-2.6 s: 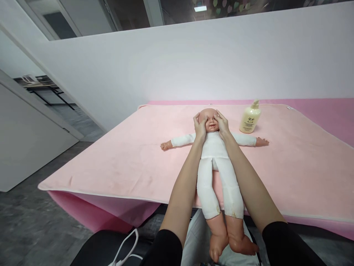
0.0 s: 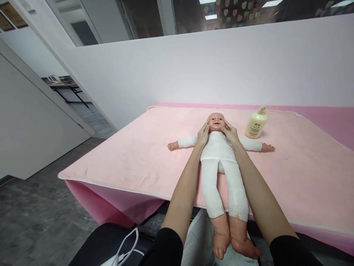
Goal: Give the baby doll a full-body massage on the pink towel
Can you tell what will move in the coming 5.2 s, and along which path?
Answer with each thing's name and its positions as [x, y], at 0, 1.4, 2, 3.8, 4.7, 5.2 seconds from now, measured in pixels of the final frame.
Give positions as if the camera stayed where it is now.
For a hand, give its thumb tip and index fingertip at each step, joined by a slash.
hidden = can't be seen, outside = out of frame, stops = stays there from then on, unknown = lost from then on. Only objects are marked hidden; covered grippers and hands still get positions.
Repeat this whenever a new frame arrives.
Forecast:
left hand: [210, 125]/[210, 120] [212, 125]/[212, 119] [218, 128]/[209, 119] [215, 125]/[210, 119] [213, 125]/[210, 119] [209, 123]/[210, 120]
right hand: [219, 126]/[222, 119] [219, 125]/[221, 118] [216, 128]/[222, 119] [220, 124]/[223, 120] [221, 124]/[223, 119] [225, 122]/[223, 120]

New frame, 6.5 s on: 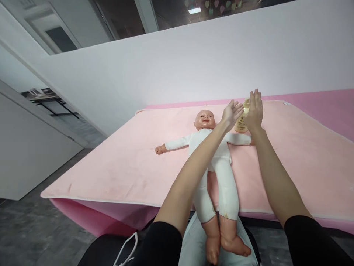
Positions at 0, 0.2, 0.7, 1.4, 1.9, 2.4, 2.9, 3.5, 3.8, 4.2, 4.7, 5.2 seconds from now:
left hand: [233, 100]/[239, 100] [235, 96]/[240, 97] [232, 98]/[238, 100] [230, 137]/[236, 133] [218, 149]/[218, 139] [192, 142]/[196, 135] [193, 143]/[198, 139] [207, 145]/[211, 137] [189, 144]/[192, 133] [200, 142]/[203, 139] [213, 147]/[208, 134] [188, 142]/[192, 135]
right hand: [247, 106]/[249, 91] [245, 107]/[242, 96] [244, 104]/[242, 94] [246, 107]/[245, 94] [216, 114]/[210, 102] [203, 153]/[195, 155] [203, 146]/[204, 135] [211, 147]/[205, 144] [197, 156]/[191, 153] [204, 144]/[203, 135] [224, 135]/[231, 125] [201, 150]/[194, 148]

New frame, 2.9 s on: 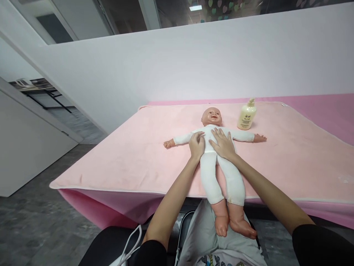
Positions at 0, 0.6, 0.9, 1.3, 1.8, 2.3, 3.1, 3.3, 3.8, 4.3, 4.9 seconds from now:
left hand: [201, 138]/[205, 134] [214, 140]/[217, 133] [196, 139]/[199, 129] [209, 137]/[211, 134] [219, 142]/[214, 130] [195, 137]/[198, 131] [210, 135]/[208, 128] [196, 137]/[197, 130] [204, 135]/[207, 132] [215, 140]/[216, 131] [191, 135]/[185, 131]
right hand: [210, 141]/[211, 131] [220, 140]/[213, 138] [205, 149]/[199, 147] [211, 139]/[210, 131] [229, 131]/[236, 123] [209, 145]/[201, 142] [225, 129]/[225, 122] [207, 145]/[201, 146] [210, 139]/[209, 131] [219, 134]/[218, 127] [235, 133]/[239, 133]

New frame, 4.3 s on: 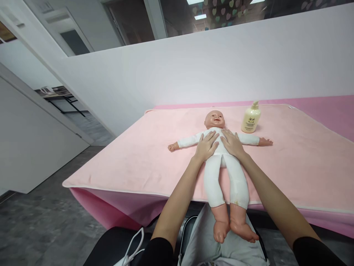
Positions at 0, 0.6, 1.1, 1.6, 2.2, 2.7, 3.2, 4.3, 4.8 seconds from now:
left hand: [218, 143]/[219, 134] [195, 138]/[189, 134] [189, 138]/[186, 136] [179, 138]/[176, 140] [176, 136]/[170, 138] [191, 134]/[173, 131] [191, 135]/[172, 132] [201, 140]/[209, 130] unknown
right hand: [222, 137]/[221, 130] [239, 136]/[244, 136] [250, 135]/[253, 136] [256, 134]/[259, 135] [262, 133]/[272, 129] [246, 131]/[264, 129] [242, 135]/[263, 135] [232, 138]/[222, 130] [241, 136]/[253, 128]

